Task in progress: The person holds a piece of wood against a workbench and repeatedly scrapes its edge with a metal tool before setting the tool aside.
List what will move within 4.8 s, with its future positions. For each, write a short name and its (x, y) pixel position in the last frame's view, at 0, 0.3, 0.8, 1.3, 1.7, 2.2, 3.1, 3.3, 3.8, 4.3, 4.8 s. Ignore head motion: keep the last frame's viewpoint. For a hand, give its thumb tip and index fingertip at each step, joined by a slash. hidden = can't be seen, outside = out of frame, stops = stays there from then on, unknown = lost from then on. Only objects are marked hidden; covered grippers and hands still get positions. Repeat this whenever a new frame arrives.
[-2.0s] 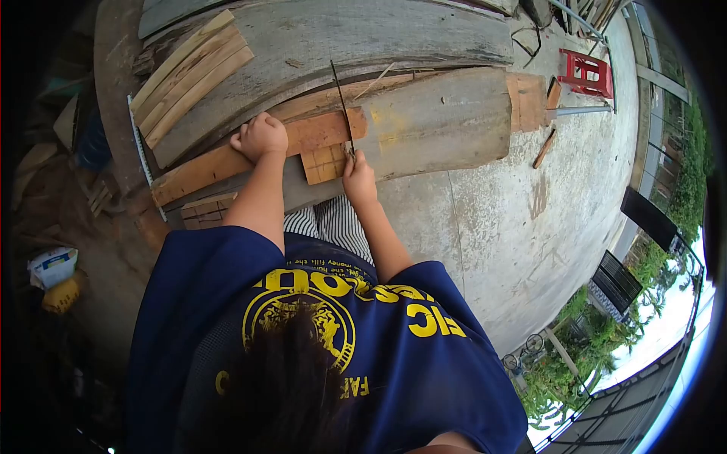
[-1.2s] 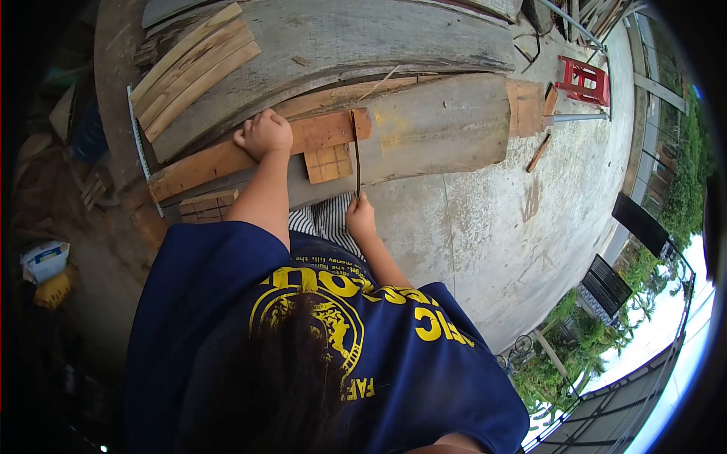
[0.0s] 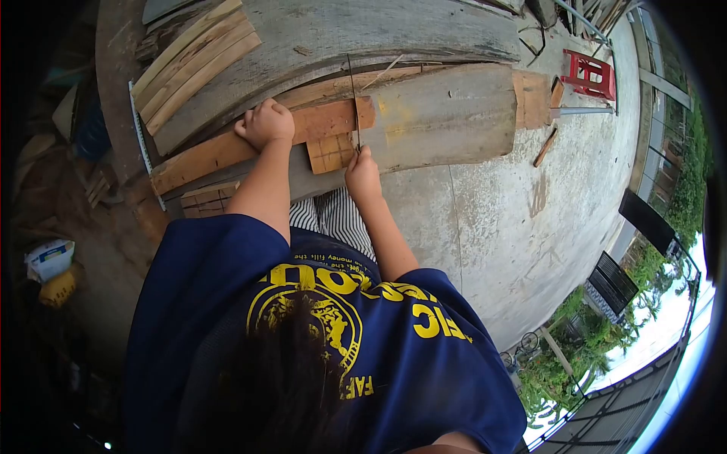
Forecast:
metal hacksaw: (354, 104) (361, 154) (362, 148) (360, 124) (357, 108) (357, 111) (363, 139) (356, 107) (358, 119) (360, 124) (368, 130)
right hand: (355, 160)/(360, 161) (360, 201)/(363, 201) (361, 195)/(364, 195) (365, 175)/(368, 179) (365, 158)/(368, 164) (366, 159)/(368, 167) (367, 189)/(368, 193) (360, 159)/(362, 166) (362, 170)/(363, 177) (365, 174)/(366, 178) (380, 177)/(385, 180)

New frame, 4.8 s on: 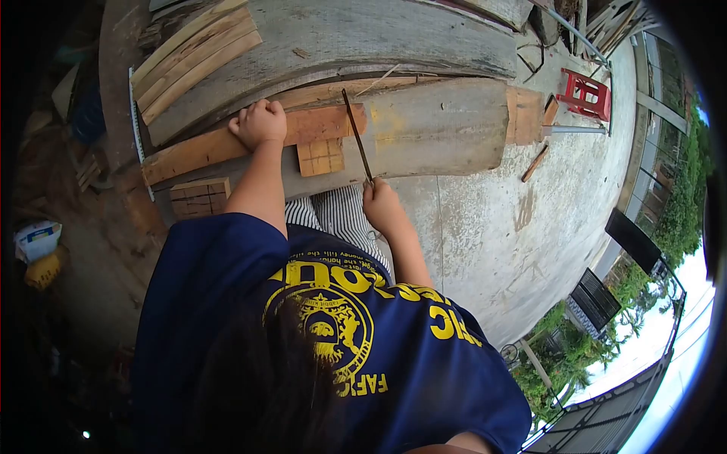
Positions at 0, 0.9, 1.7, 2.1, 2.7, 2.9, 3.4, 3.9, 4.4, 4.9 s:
metal hacksaw: (358, 137) (377, 117) (354, 134) (358, 146) (348, 113) (352, 132) (351, 124) (352, 124) (356, 130) (355, 123)
right hand: (366, 184)/(371, 187) (380, 175)/(383, 176) (361, 184)/(367, 187) (365, 190)/(369, 193) (353, 162)/(360, 167) (359, 181)/(365, 186) (357, 175)/(363, 181) (357, 175)/(362, 182) (361, 181)/(366, 186) (362, 172)/(366, 179)

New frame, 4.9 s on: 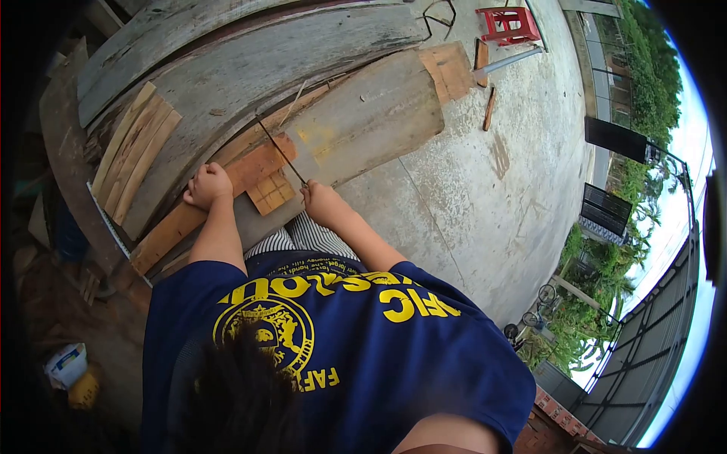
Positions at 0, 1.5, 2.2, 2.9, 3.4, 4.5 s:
metal hacksaw: (282, 152) (300, 177) (293, 175) (285, 164) (286, 160) (277, 148)
left hand: (209, 167)/(210, 170) (224, 163)/(223, 168) (220, 167)/(211, 174) stops
right hand: (306, 191)/(313, 195) (323, 220)/(330, 223) (315, 217)/(322, 219) (302, 205)/(310, 208) (303, 199)/(309, 201) (296, 189)/(302, 193)

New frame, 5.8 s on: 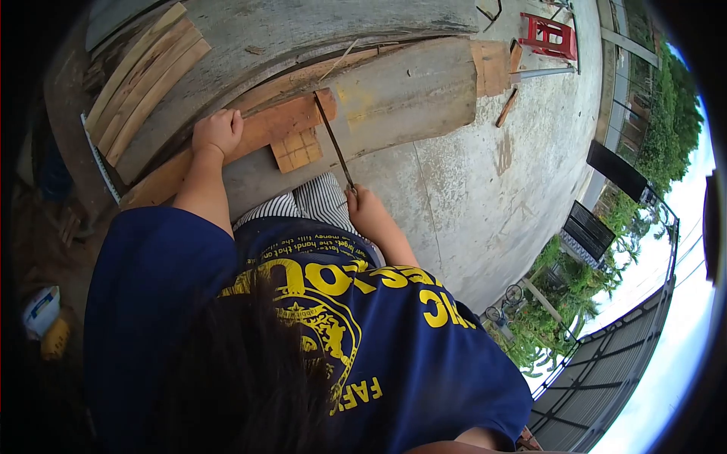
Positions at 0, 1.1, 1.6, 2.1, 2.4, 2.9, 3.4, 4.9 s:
metal hacksaw: (334, 140) (332, 131) (329, 129) (327, 125) (323, 118) (329, 134) (322, 111) (321, 119)
right hand: (346, 187)/(349, 193) (343, 177)/(345, 181) (341, 172)/(343, 178) (339, 170)/(341, 175) (336, 161)/(336, 166) (340, 181)/(352, 173) (338, 162)/(338, 140) (342, 171)/(340, 151)

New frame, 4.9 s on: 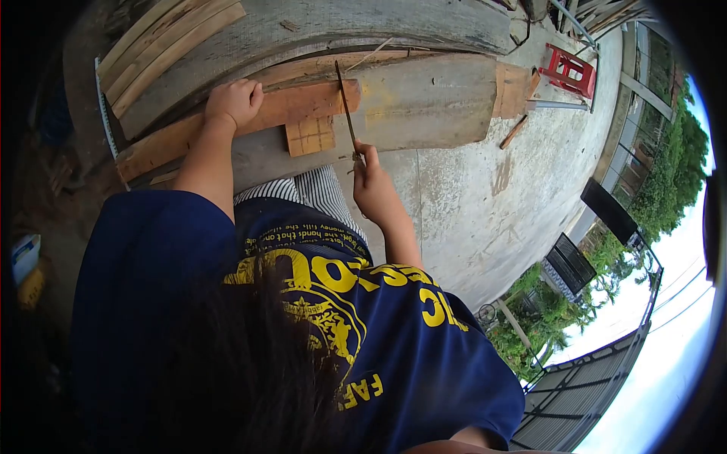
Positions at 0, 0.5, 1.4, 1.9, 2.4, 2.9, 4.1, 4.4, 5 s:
metal hacksaw: (346, 109) (353, 112) (356, 119) (348, 105) (343, 90) (346, 102) (349, 113) (341, 87) (343, 86)
right hand: (358, 165)/(358, 145) (368, 165)/(369, 145) (374, 179)/(373, 158) (363, 162)/(364, 141) (351, 144)/(354, 123) (361, 160)/(359, 141) (360, 174)/(363, 155) (351, 147)/(352, 129) (350, 141)/(353, 123)

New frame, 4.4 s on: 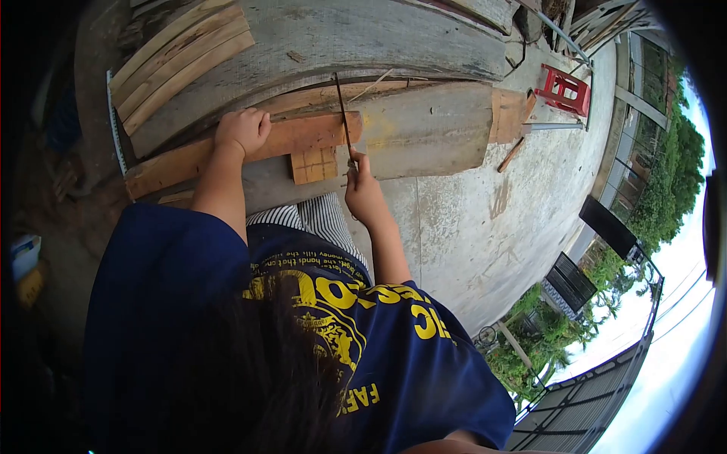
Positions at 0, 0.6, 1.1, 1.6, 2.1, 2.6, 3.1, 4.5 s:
metal hacksaw: (344, 119) (345, 118) (346, 118) (348, 125) (349, 125) (350, 150) (352, 151) (349, 142)
right hand: (353, 177)/(354, 160) (352, 172)/(355, 154) (354, 176)/(357, 158) (358, 179)/(362, 158) (356, 178)/(361, 158) (352, 207)/(359, 206) (357, 207)/(363, 209) (352, 198)/(357, 199)

